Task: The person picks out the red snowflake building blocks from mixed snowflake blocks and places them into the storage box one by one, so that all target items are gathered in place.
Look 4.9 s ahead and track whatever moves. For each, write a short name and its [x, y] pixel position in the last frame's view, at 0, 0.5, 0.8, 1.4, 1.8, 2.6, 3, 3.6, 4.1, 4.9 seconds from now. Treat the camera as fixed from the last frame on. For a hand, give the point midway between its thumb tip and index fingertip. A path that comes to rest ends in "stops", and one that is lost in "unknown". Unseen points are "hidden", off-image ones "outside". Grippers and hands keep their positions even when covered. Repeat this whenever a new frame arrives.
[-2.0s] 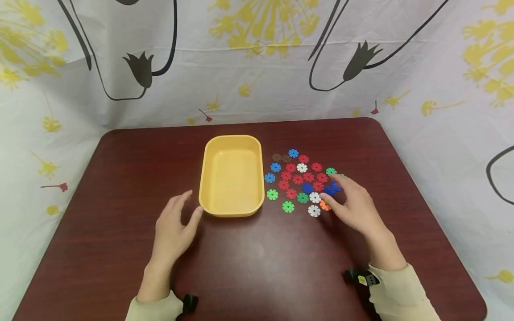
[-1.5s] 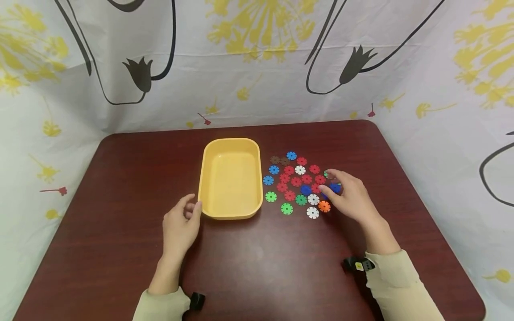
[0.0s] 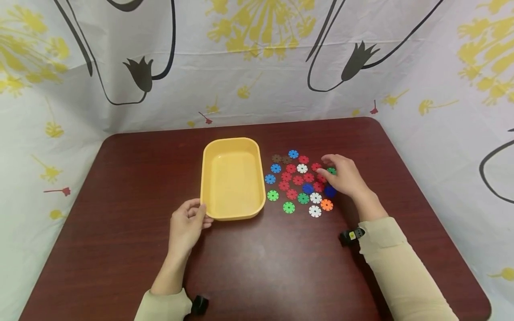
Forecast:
red snowflake block: [316, 167] [316, 167] [316, 167] [317, 166] [317, 166] [316, 164] [312, 157] [303, 153] [292, 152] [278, 151]
right hand: [325, 166] [322, 165] [321, 166] [321, 168] [321, 167] [318, 165] [314, 157] [304, 155] [293, 153] [279, 152]

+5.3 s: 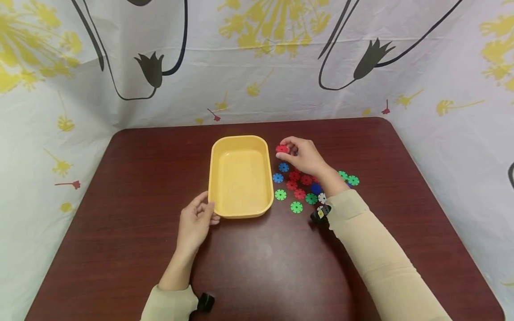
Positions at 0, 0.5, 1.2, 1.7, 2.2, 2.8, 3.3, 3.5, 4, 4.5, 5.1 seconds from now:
red snowflake block: [283, 149] [279, 147] [269, 147] [262, 146] [250, 145] [239, 147] [234, 151] [231, 152] [229, 158] stops
right hand: [283, 151] [280, 149] [270, 148] [262, 147] [251, 146] [240, 149] [235, 153] [232, 155] [230, 160] [232, 159] [238, 147]

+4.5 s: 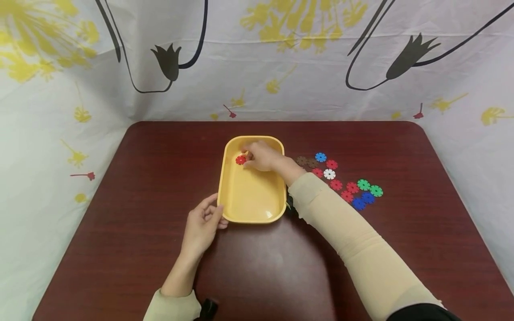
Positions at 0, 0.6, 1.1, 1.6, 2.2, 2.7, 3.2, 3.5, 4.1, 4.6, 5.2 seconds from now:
right hand: [246, 159] [254, 148] [274, 145] [296, 147] [316, 153] [332, 159] [347, 167] [352, 173] [358, 186] stops

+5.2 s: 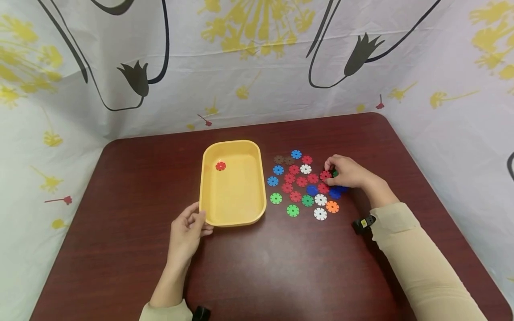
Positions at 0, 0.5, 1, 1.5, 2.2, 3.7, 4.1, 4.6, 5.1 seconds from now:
red snowflake block: [325, 176] [323, 171] [321, 163] [309, 155] [290, 154] [251, 157] [241, 159] [233, 159] [225, 163]
left hand: [208, 207] [209, 206] [208, 207] [208, 206] [208, 200] [208, 195] stops
right hand: [331, 177] [326, 174] [323, 165] [310, 156] [293, 157] [253, 159] [244, 161] [235, 162] [227, 165]

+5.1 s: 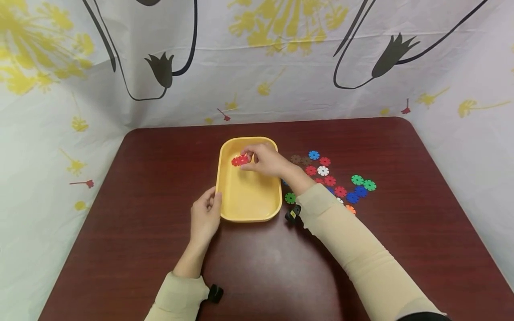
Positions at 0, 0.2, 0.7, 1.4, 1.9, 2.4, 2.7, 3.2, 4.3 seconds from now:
red snowflake block: [243, 160] [241, 160] [236, 163] [238, 167] [236, 172] stops
right hand: [244, 161] [243, 162] [238, 165] [240, 170] [236, 165] [252, 154] [262, 154] [283, 156] [315, 161]

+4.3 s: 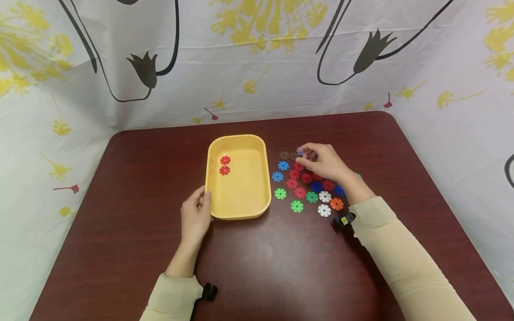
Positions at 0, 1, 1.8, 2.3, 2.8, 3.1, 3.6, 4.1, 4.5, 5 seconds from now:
right hand: [302, 157] [319, 172] [324, 176] [325, 177] [325, 175] [324, 174] [323, 177] [324, 178] [326, 178] [322, 173]

